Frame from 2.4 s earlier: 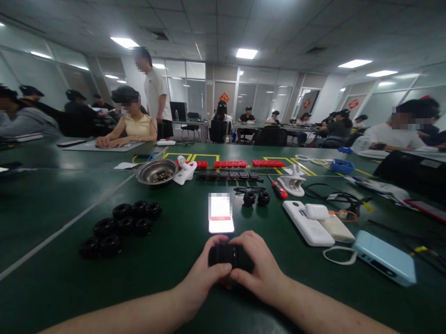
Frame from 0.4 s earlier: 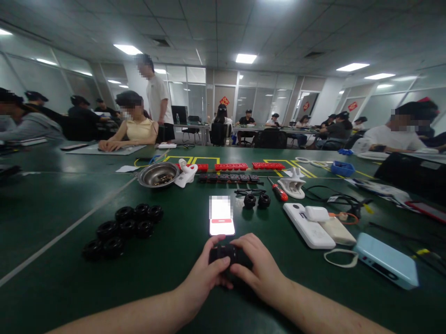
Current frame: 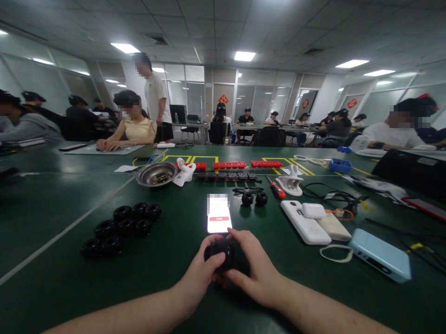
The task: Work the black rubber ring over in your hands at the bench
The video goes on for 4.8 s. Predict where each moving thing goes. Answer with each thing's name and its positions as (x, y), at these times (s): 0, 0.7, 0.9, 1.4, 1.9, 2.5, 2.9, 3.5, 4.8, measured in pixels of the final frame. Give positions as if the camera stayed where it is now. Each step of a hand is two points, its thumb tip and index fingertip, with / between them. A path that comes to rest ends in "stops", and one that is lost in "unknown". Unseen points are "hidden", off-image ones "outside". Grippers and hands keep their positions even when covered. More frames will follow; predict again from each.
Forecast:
left hand: (225, 251)/(221, 241) (227, 253)/(221, 237) (222, 243)/(224, 239) (221, 242)/(226, 241) (224, 243)/(223, 238) (226, 250)/(223, 241) (227, 255)/(222, 239) (222, 244)/(224, 238) (221, 241)/(224, 239)
right hand: (228, 271)/(225, 236) (226, 271)/(224, 245) (226, 274)/(221, 241) (224, 280)/(220, 250) (227, 267)/(227, 248) (227, 267)/(225, 247) (226, 272)/(224, 235) (225, 276)/(222, 238) (229, 266)/(225, 233)

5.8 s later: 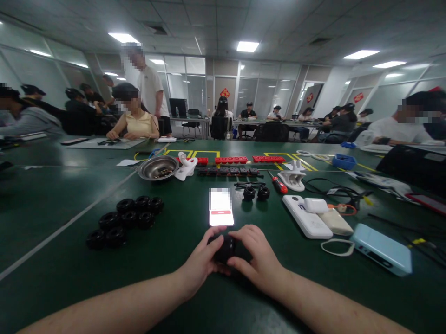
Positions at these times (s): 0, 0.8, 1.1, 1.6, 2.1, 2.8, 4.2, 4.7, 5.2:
right hand: (229, 259)/(228, 239) (230, 259)/(224, 233) (231, 258)/(230, 231) (231, 260)/(224, 231) (229, 257)/(230, 240) (231, 256)/(229, 237) (233, 256)/(227, 235) (232, 254)/(231, 239) (232, 259)/(226, 229)

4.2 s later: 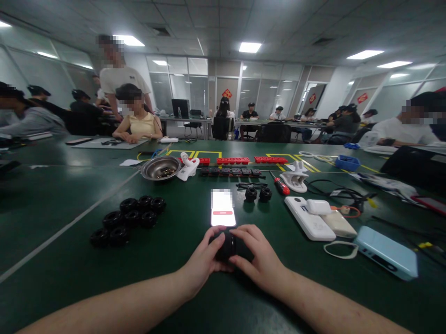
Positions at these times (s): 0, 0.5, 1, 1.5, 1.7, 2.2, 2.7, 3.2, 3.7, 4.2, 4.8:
left hand: (224, 232)/(226, 230) (227, 243)/(226, 231) (224, 234)/(228, 232) (223, 230)/(227, 231) (224, 235)/(226, 231) (223, 231)/(228, 231) (226, 244)/(225, 230) (222, 234)/(227, 233) (222, 233)/(225, 230) (226, 243)/(226, 231) (229, 248)/(226, 232)
right hand: (234, 256)/(228, 235) (233, 253)/(232, 238) (233, 258)/(227, 229) (236, 255)/(226, 230) (235, 258)/(228, 228) (234, 256)/(227, 233) (232, 250)/(236, 246) (234, 254)/(229, 229) (234, 254)/(230, 238) (233, 249)/(236, 245) (232, 252)/(235, 243)

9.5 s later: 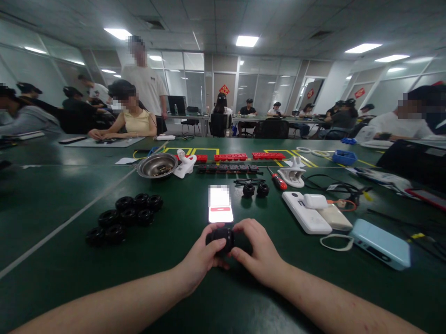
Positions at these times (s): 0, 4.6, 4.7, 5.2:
right hand: (230, 251)/(233, 236) (256, 332)/(244, 312) (253, 317)/(242, 302) (232, 249)/(233, 240)

